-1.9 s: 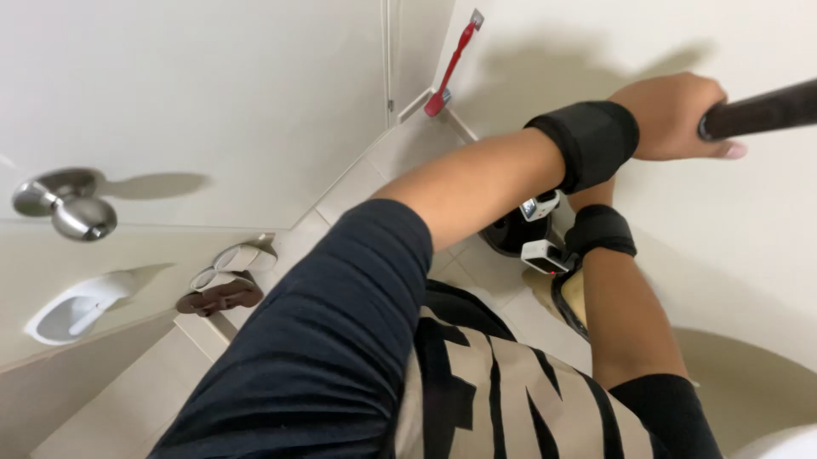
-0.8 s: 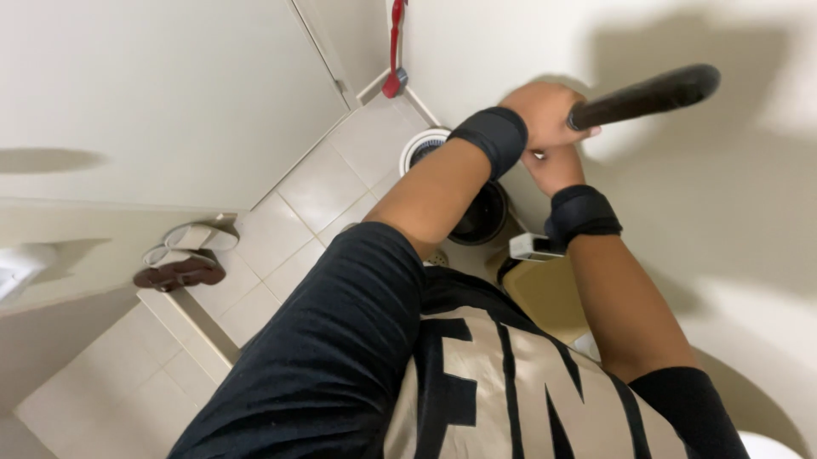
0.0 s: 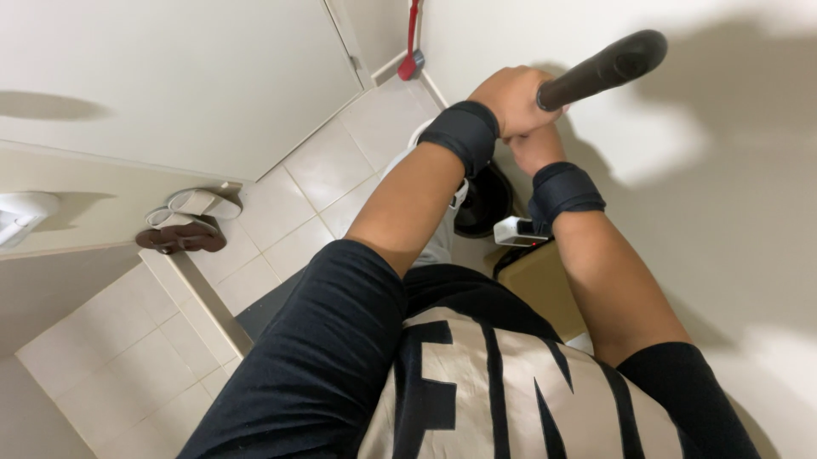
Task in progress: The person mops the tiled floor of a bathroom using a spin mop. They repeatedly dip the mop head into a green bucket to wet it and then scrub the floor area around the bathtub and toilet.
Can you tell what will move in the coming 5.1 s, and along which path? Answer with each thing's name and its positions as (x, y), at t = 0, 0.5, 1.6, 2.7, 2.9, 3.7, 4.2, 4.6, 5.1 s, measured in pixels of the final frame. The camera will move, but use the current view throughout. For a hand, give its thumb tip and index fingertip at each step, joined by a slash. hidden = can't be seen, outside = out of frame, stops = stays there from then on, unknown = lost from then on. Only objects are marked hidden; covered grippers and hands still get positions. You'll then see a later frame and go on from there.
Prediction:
spin mop with black grip and round gray head: (555, 93) (507, 35) (526, 81) (541, 106) (544, 105) (560, 94) (571, 82) (570, 81) (566, 43)
left hand: (565, 109)/(555, 109) (516, 51)/(504, 62) (533, 91)/(529, 86) (536, 116)/(529, 112) (542, 118)/(537, 113) (553, 102)/(559, 96) (568, 92)/(568, 90) (572, 90)/(569, 88) (582, 57)/(570, 50)
right hand: (506, 130)/(508, 115) (471, 94)/(482, 81) (476, 108)/(482, 90) (479, 124)/(486, 98) (484, 129)/(491, 102) (490, 117)/(503, 95) (494, 110)/(509, 81) (495, 111)/(511, 85) (493, 102)/(503, 75)

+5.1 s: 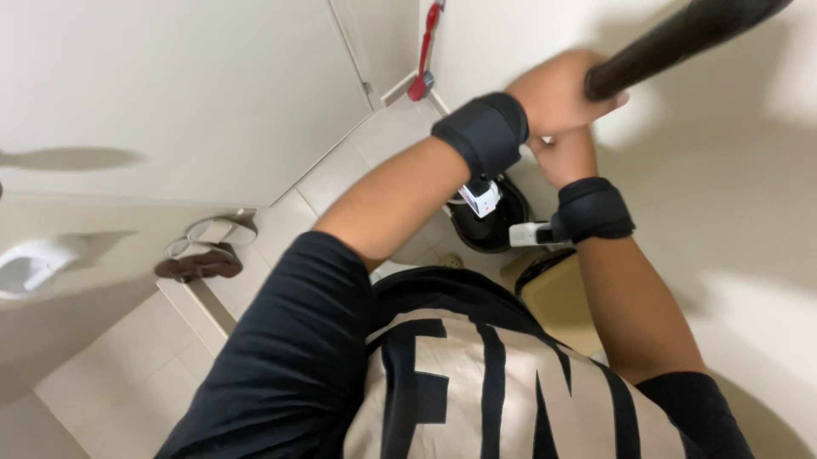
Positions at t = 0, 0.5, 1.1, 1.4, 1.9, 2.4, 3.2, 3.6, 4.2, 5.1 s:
spin mop with black grip and round gray head: (605, 80) (447, 126) (74, 213) outside outside outside outside (2, 452) outside (38, 418)
left hand: (629, 98)/(612, 89) outside (96, 233)/(121, 234) outside outside/(1, 354) (26, 362)/(27, 357) outside/(3, 387) (35, 424)/(45, 423) (103, 438)/(118, 439) (83, 363)/(86, 353)
right hand: (526, 133)/(536, 107) (481, 142)/(480, 108) (124, 249)/(79, 214) outside outside outside outside outside outside (28, 420)/(6, 409)

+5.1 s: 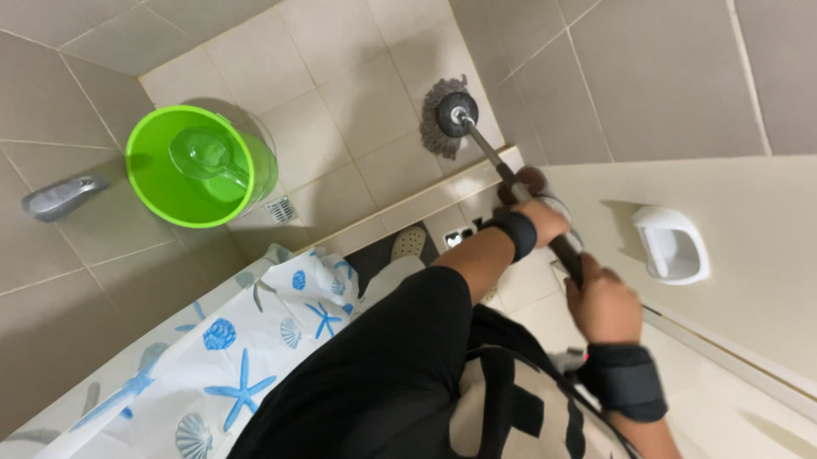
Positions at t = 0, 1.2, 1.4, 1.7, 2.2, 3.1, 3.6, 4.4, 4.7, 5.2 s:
spin mop with black grip and round gray head: (507, 175) (313, 127) (329, 146) (431, 189) (512, 218) (346, 241) (521, 209) (478, 111) (394, 47) (354, 85)
left hand: (548, 232)/(555, 232) (366, 152)/(366, 150) (400, 164)/(388, 165) (495, 221)/(494, 222) (574, 265)/(573, 260) (414, 238)/(414, 240) (572, 267)/(578, 264) (515, 174)/(515, 167) (432, 104)/(443, 91) (406, 120)/(403, 115)
right hand: (565, 281)/(581, 257) (390, 178)/(377, 156) (420, 194)/(399, 171) (528, 274)/(523, 237) (613, 321)/(621, 289) (444, 269)/(438, 246) (602, 323)/(618, 300) (523, 224)/(538, 200) (453, 134)/(461, 110) (426, 151)/(428, 122)

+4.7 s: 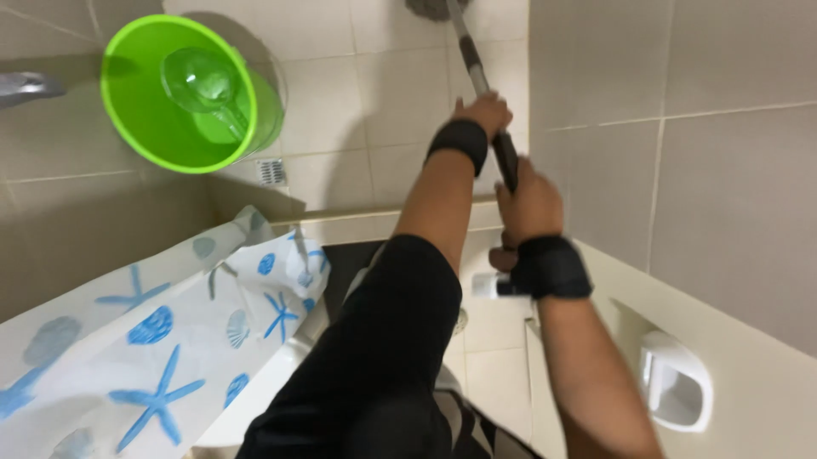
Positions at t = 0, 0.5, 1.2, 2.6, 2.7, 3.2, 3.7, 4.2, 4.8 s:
spin mop with black grip and round gray head: (471, 59) (413, 90) (431, 264) (492, 261) (507, 263) (464, 187) (296, 72) (459, 95) (513, 281)
left hand: (484, 134)/(501, 124) (451, 143)/(450, 137) (492, 296)/(488, 290) (550, 344)/(553, 341) (542, 363)/(543, 360) (510, 272)/(504, 274) (365, 111)/(371, 105) (505, 151)/(510, 156) (527, 357)/(526, 350)
right hand: (501, 187)/(521, 165) (469, 203)/(484, 171) (531, 390)/(532, 346) (587, 398)/(605, 368) (564, 406)/(591, 381) (524, 336)/(541, 303) (400, 158)/(400, 120) (516, 231)/(536, 204) outside/(575, 427)

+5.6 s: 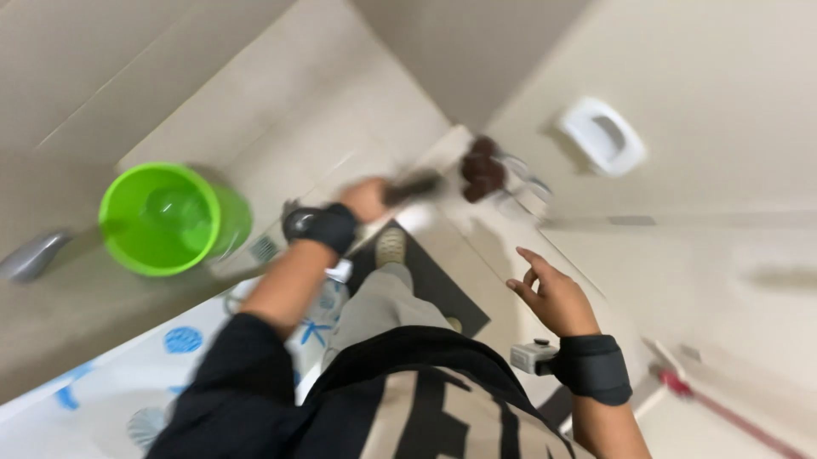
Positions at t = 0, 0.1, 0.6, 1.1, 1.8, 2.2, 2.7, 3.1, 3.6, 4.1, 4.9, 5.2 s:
spin mop with black grip and round gray head: (398, 193) (392, 178) (634, 412) outside outside outside outside outside outside outside outside outside
left hand: (404, 200)/(390, 196) (408, 197)/(389, 199) (676, 408)/(606, 397) outside outside outside outside outside outside outside outside outside
right hand: (508, 284)/(518, 248) (531, 313)/(542, 279) outside/(600, 444) outside outside outside outside outside outside outside outside outside

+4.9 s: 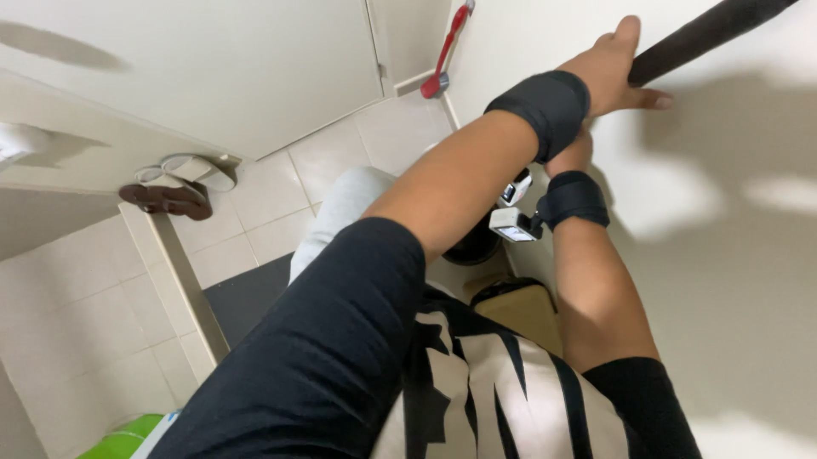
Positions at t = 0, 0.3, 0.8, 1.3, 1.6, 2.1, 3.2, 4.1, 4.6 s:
spin mop with black grip and round gray head: (642, 69) (603, 84) (601, 85) (580, 103) (529, 128) (472, 131) hidden outside outside
left hand: (664, 100)/(630, 40) (622, 114)/(611, 57) (613, 121)/(617, 57) (556, 108)/(551, 40) (384, 128)/(370, 85) (251, 242)/(240, 235) (215, 285)/(210, 283) (95, 398)/(97, 393) outside
right hand: (543, 116)/(548, 114) (538, 115)/(550, 113) (531, 124)/(545, 115) (523, 125)/(552, 107) (541, 112)/(556, 107) (521, 82)/(526, 84) unknown

